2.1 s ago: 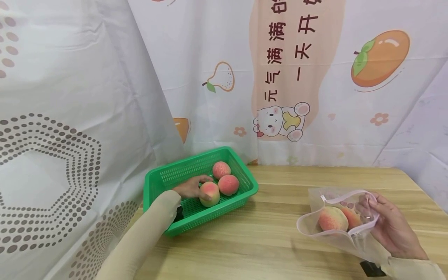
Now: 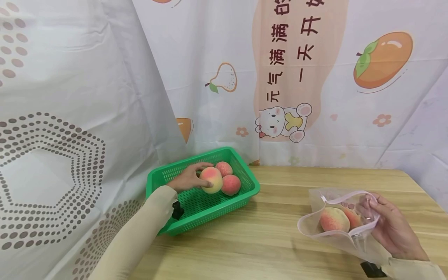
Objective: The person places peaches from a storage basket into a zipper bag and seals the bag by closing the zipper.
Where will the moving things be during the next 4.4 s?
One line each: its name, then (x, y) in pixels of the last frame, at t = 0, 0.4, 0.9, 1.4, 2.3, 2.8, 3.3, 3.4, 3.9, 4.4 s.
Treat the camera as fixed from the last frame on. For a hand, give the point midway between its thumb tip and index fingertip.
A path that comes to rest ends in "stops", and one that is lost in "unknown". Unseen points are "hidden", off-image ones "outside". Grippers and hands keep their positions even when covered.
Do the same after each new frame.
yellow-pink peach: (211, 180) (212, 177) (214, 178) (216, 178) (222, 177) (225, 178) (227, 180) (227, 180) (230, 181) (233, 182)
left hand: (211, 176) (213, 174) (214, 174) (216, 174) (222, 175) (225, 174) (227, 176) (228, 176) (231, 177) (234, 179)

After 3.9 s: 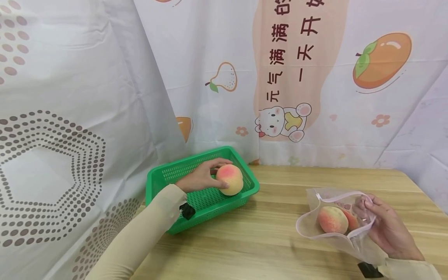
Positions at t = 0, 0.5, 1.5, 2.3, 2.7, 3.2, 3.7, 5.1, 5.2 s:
yellow-pink peach: (230, 180) (233, 181) (242, 188) (249, 191) (253, 193) (258, 195) (265, 199) (287, 207) (289, 209)
left hand: (230, 176) (233, 178) (243, 185) (251, 188) (255, 191) (260, 193) (266, 197) (290, 205) (292, 206)

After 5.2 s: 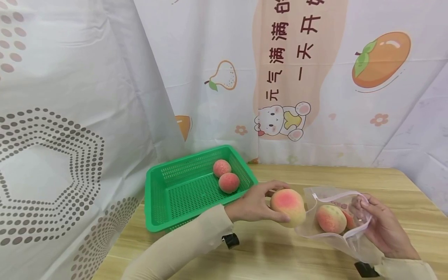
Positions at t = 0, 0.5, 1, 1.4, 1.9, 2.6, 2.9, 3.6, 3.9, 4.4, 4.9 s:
yellow-pink peach: (288, 208) (295, 210) (299, 214) (303, 216) (307, 217) (318, 231) (318, 231) (330, 218) (330, 211) (330, 200) (331, 204)
clear zipper bag: (339, 222) (339, 222) (340, 223) (340, 223) (341, 223) (336, 223) (335, 223) (339, 207) (339, 201) (341, 193) (344, 193)
left hand: (291, 205) (299, 209) (304, 212) (308, 215) (312, 215) (311, 227) (305, 220) (275, 194) (269, 189) (260, 184) (255, 184)
right hand: (362, 205) (361, 205) (359, 205) (357, 205) (356, 205) (351, 204) (351, 203) (373, 181) (377, 175) (378, 163) (370, 162)

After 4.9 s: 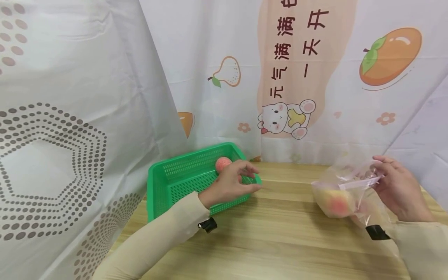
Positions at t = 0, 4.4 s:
clear zipper bag: (349, 193) (338, 193)
left hand: (259, 183) (294, 187)
right hand: (377, 161) (364, 161)

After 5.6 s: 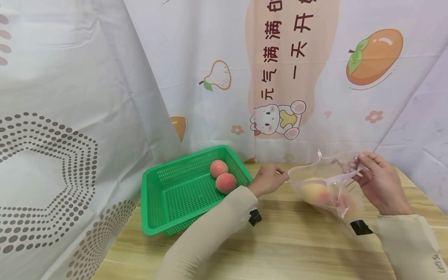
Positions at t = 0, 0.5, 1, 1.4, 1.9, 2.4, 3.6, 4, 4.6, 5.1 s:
yellow-pink peach: (317, 192) (313, 194) (312, 202) stops
pink-red peach: (226, 183) (226, 183) (226, 183) (226, 183) (226, 183) (226, 183) (228, 183) (228, 184) (228, 170) (238, 162)
clear zipper bag: (328, 187) (327, 192) (327, 195) (328, 198) stops
left hand: (288, 178) (287, 169) (270, 169) (245, 165) (232, 166) (224, 165) (225, 181) (229, 185) (227, 169) (237, 161)
right hand: (361, 157) (369, 154) (360, 158) (355, 161) stops

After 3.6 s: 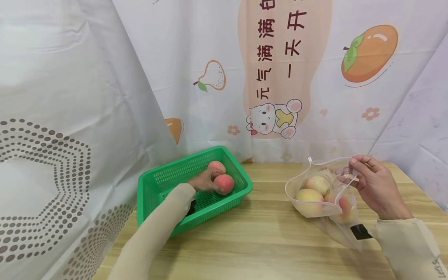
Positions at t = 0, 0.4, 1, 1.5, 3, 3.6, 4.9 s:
pink-red peach: (224, 184) (225, 186) (223, 171) (233, 163) (259, 168) (271, 171) (291, 176)
left hand: (222, 182) (226, 186) (223, 170) (233, 161) (262, 167) (274, 170) (295, 176)

